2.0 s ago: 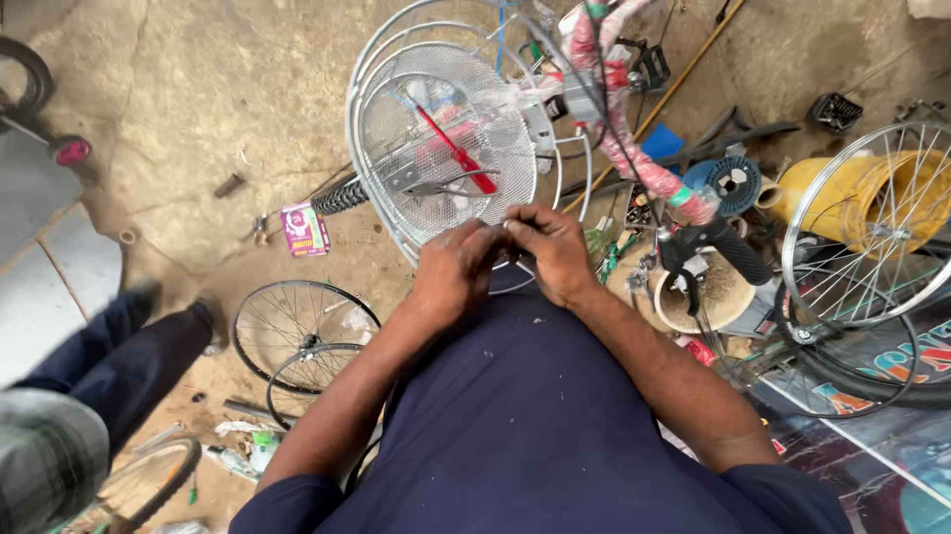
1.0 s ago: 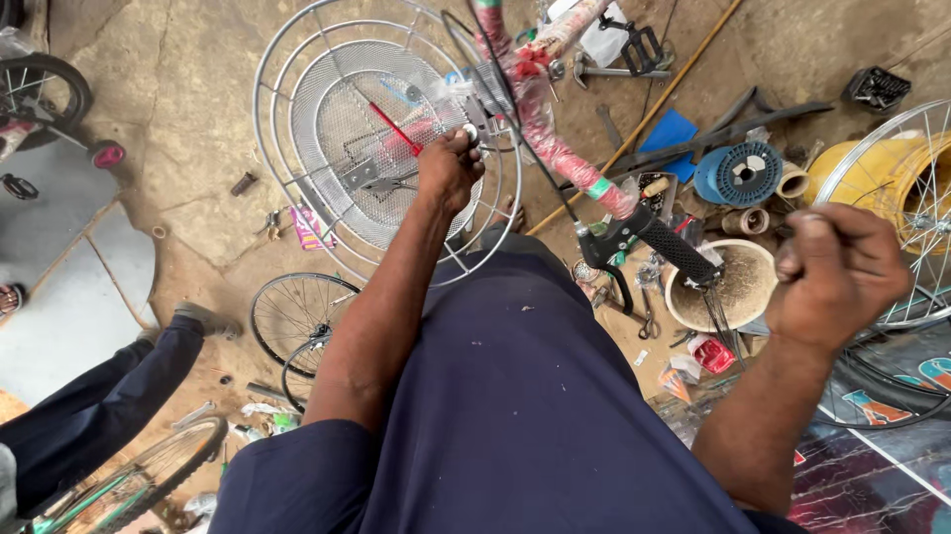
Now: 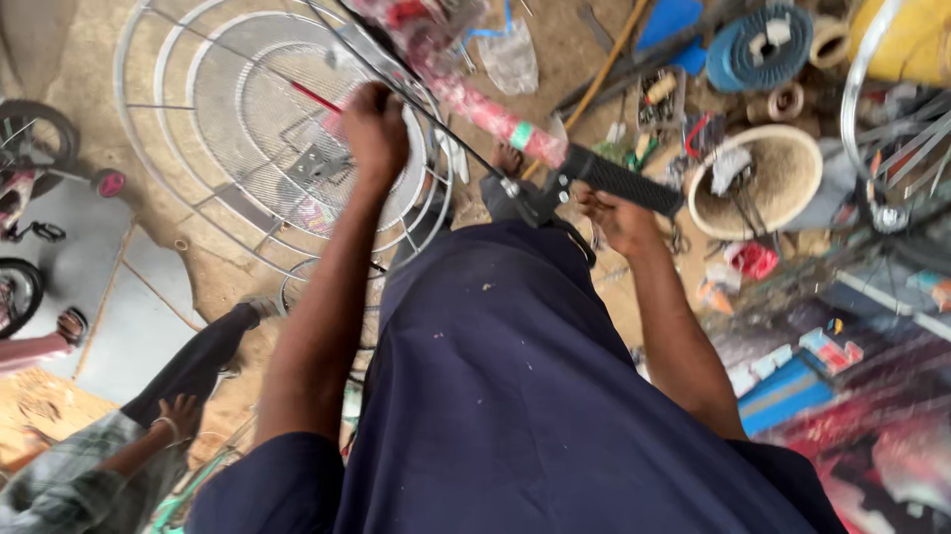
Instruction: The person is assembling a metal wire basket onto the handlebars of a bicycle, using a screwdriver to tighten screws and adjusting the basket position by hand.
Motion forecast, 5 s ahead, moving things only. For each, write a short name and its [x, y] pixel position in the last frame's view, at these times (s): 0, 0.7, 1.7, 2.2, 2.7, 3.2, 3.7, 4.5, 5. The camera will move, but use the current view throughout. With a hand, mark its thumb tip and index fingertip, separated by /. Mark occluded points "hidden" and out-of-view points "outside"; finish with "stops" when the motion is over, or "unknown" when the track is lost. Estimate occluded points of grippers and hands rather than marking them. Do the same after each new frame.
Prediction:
silver wire basket: [290, 131] hidden [339, 119] [349, 146] [347, 143] [367, 145] [353, 128] stops
right hand: [600, 191]/[591, 181] [508, 208]/[505, 203] [477, 54]/[473, 63] [471, 32]/[467, 42] [467, 25]/[463, 33] [478, 61]/[472, 67] [477, 66]/[470, 73] [483, 39]/[479, 48] [477, 28]/[473, 40]

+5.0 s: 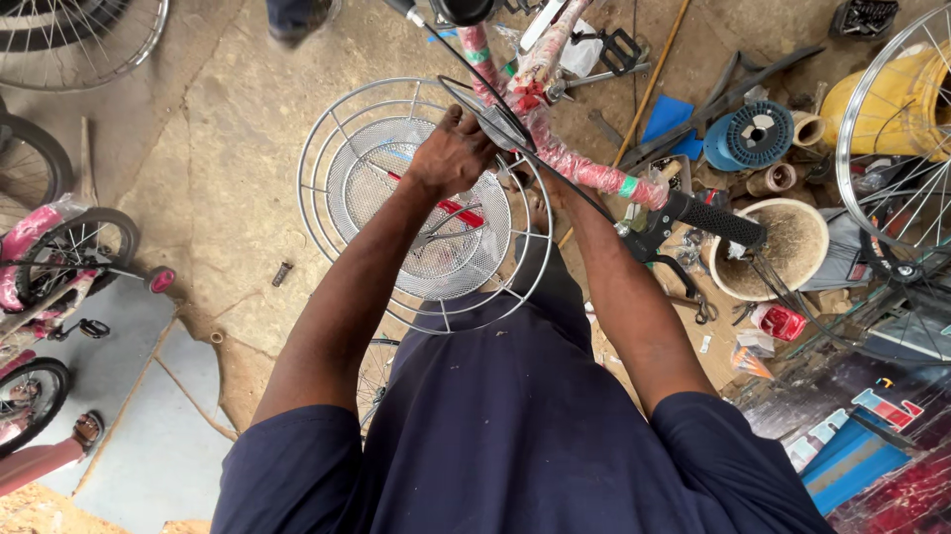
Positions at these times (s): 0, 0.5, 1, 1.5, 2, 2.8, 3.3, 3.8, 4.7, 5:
silver wire basket: [423, 205] [421, 204] [432, 196] [422, 172] [462, 204] [456, 209] [454, 195] [469, 198] [438, 196] [422, 201]
dark-handled pliers: [443, 231] [443, 231] [443, 231] [487, 242] [521, 250] [531, 201] [539, 204] [542, 201] [548, 196] [527, 195]
left hand: [491, 156]/[496, 146] [497, 159]/[488, 140] [497, 146]/[499, 139] [485, 124]/[495, 120] [529, 165]/[539, 154] [501, 164]/[498, 157] [502, 151]/[501, 145] [524, 148]/[527, 140] [516, 145]/[500, 150] [508, 149]/[503, 138]
right hand: [525, 122]/[521, 132] [527, 127]/[524, 138] [539, 256]/[544, 256] [427, 202]/[419, 178] [468, 237]/[459, 223] [527, 224]/[523, 213] [536, 227]/[524, 205] [547, 234]/[537, 197] [543, 225]/[538, 207] [525, 217]/[519, 184]

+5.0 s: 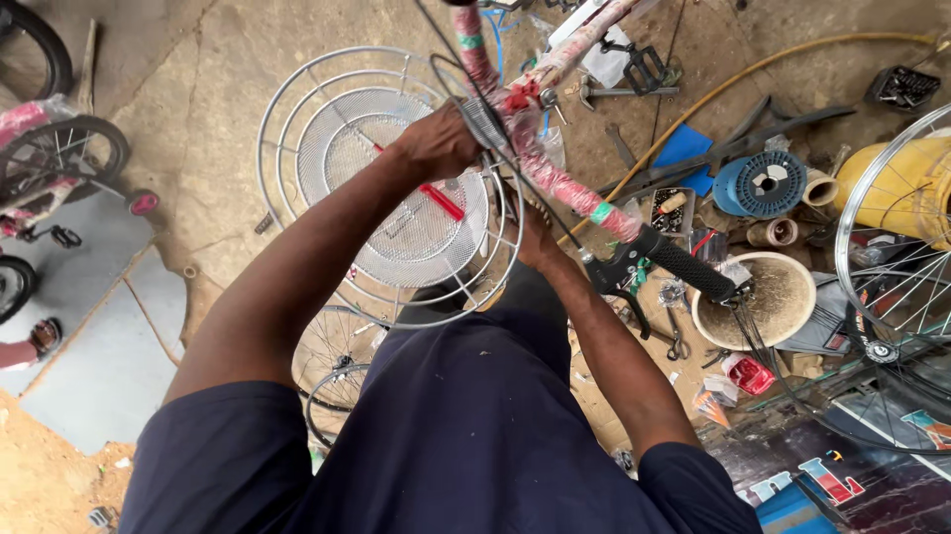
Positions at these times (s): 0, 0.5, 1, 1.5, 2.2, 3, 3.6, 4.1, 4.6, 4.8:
red screwdriver: [425, 188] [425, 188] [425, 188] [425, 188] [425, 188] [425, 188] [425, 188] [425, 188] [387, 174] [381, 186]
silver wire basket: [389, 185] [379, 205] [381, 182] [374, 187] [383, 187] [392, 180] [372, 182] [382, 174] stops
left hand: [488, 152]/[485, 140] [463, 164]/[466, 161] [467, 165]/[475, 154] [457, 154]/[469, 148] [468, 161]/[478, 150] [477, 160]/[485, 145] [467, 147]/[468, 138] [454, 215]/[451, 199] [433, 217]/[425, 215] [402, 189]/[389, 184]
right hand: [496, 221]/[497, 187] [519, 211]/[519, 178] [515, 218]/[515, 185] [505, 225]/[503, 192] [528, 209]/[525, 176] [484, 230]/[481, 196] [507, 217]/[504, 183] stops

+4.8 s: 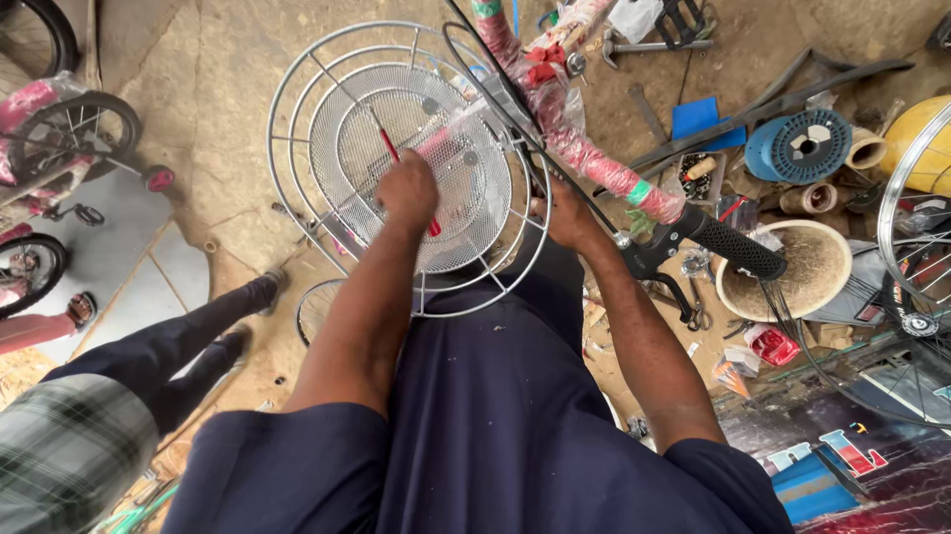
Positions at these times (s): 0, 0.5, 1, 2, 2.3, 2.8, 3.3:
red screwdriver: [404, 175] [407, 198] [375, 213] [401, 201] [399, 201] [400, 197] [403, 185]
left hand: [426, 179]/[412, 173] [411, 192]/[405, 189] [426, 186]/[407, 198] [440, 186]/[423, 195] stops

